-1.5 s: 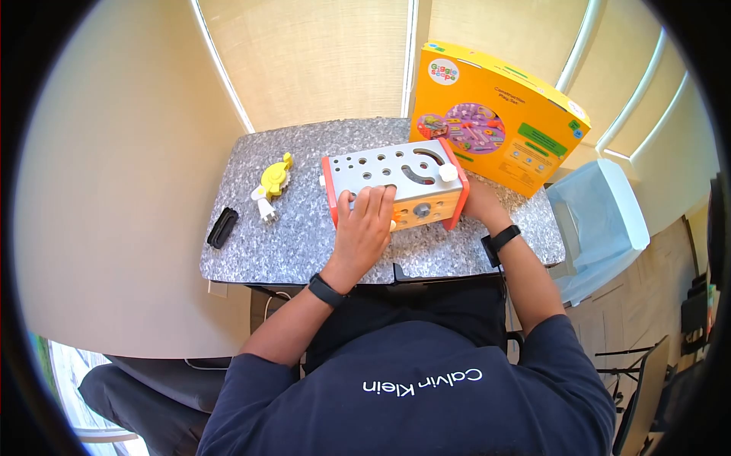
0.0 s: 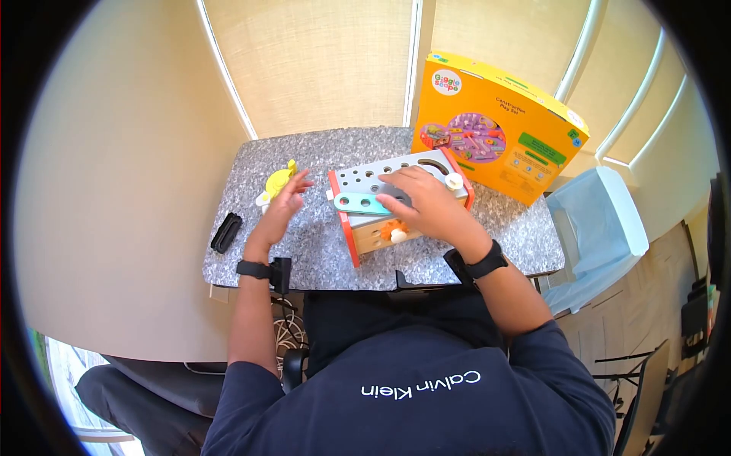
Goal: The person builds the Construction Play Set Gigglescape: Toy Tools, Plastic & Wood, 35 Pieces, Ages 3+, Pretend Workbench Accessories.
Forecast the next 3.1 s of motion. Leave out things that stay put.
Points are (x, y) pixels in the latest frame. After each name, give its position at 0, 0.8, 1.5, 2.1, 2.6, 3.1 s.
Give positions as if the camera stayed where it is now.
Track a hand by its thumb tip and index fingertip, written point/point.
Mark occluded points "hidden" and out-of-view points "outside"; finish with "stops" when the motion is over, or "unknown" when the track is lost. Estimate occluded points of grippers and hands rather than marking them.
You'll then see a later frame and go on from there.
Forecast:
yellow toy circular saw: (278, 185) (289, 126) (355, 163) (356, 165) (359, 185) (356, 166)
left hand: (318, 210)/(301, 168) (304, 142)/(293, 123) (349, 170)/(342, 135) (341, 173)/(344, 137) (329, 178)/(345, 136) (340, 173)/(343, 136)
right hand: (381, 201)/(383, 180) (393, 197)/(395, 182) (394, 196)/(395, 183) (416, 205)/(380, 172) (408, 234)/(387, 228) (421, 193)/(401, 167)

